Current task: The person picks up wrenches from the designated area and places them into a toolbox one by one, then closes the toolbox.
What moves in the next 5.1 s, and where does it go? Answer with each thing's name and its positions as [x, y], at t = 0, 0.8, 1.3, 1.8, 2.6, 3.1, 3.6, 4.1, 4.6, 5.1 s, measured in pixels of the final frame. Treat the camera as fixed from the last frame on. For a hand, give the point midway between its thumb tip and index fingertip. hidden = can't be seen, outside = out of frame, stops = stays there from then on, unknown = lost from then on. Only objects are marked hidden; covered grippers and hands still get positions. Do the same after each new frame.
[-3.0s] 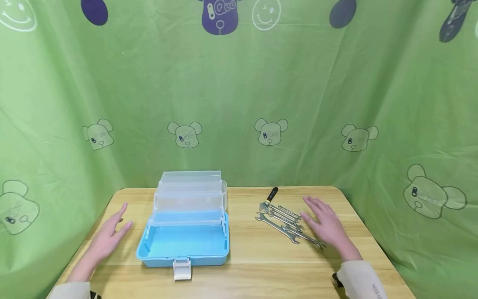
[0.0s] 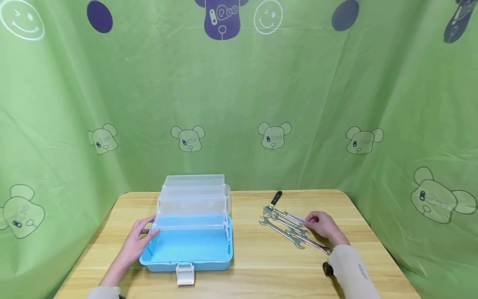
small silver combination wrench: [296, 218] [297, 213] [291, 210] [285, 204] [258, 205] [242, 206] [224, 208] [210, 210] [207, 210] [198, 211]
right hand: [316, 221] [317, 212] [313, 207] [305, 203] [281, 203] [264, 204] [245, 205] [229, 207] [225, 208] [215, 212]

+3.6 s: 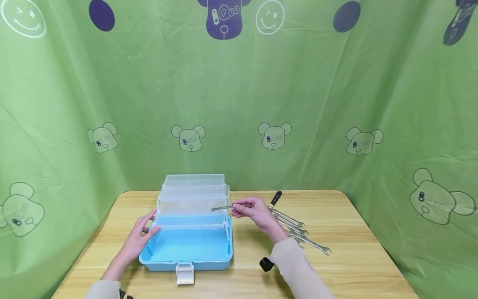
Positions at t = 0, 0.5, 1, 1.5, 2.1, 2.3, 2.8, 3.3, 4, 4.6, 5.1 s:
small silver combination wrench: [224, 208] [210, 210] [207, 209] [198, 210] [194, 210] stops
right hand: [246, 205] [229, 207] [225, 208] [216, 212] [212, 213] [213, 214] [213, 216] [214, 215] [273, 199] [302, 211] [310, 221]

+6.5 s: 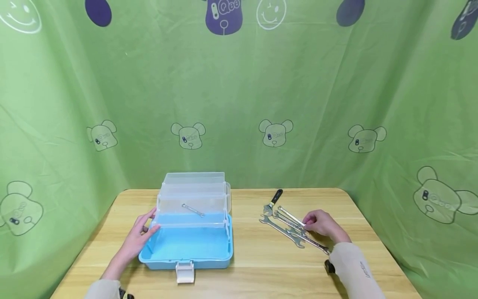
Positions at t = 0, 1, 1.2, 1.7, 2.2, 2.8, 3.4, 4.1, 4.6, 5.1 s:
medium silver combination wrench: [293, 218] [292, 209] [291, 208] [285, 203] [279, 200] [267, 203] [245, 204] [224, 207] [216, 208] [207, 211]
right hand: [315, 225] [310, 209] [311, 207] [308, 205] [303, 204] [291, 205] [270, 205] [247, 206] [237, 206] [230, 208]

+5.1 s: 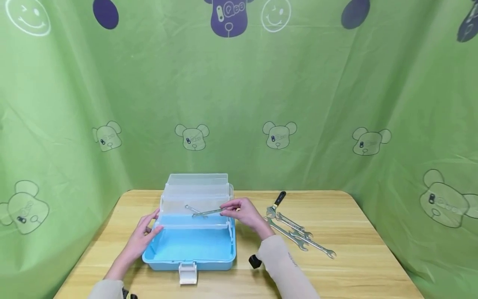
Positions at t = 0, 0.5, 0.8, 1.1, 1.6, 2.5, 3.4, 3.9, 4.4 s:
medium silver combination wrench: [210, 212] [205, 214] [202, 215] [202, 216] [201, 217] stops
right hand: [233, 209] [228, 212] [226, 217] [225, 218] [226, 219] [227, 218] [261, 204] [286, 215] [300, 232]

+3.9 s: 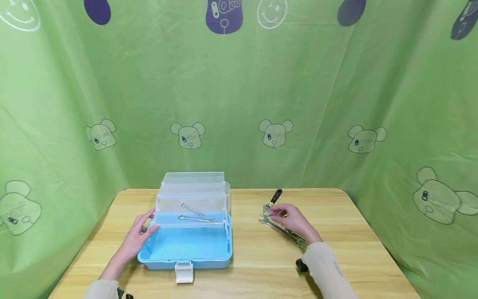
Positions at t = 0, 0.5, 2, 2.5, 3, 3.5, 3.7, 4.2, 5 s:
large silver open-end wrench: [281, 231] [281, 231] [274, 232] [274, 233] [274, 233] [272, 233] [272, 232] [272, 228] [265, 220]
right hand: [282, 213] [296, 229] [291, 238] [295, 245] [296, 246] [296, 240] [292, 235] [290, 229] [290, 224]

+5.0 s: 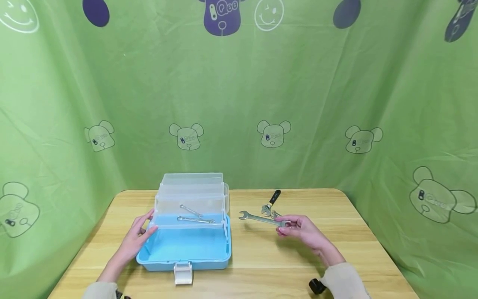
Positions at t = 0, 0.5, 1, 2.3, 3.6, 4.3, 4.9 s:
large silver open-end wrench: [264, 220] [260, 215] [257, 214] [228, 210] [210, 205] [201, 206] [196, 208]
right hand: [289, 224] [287, 221] [283, 220] [250, 212] [235, 205] [228, 206] [225, 209]

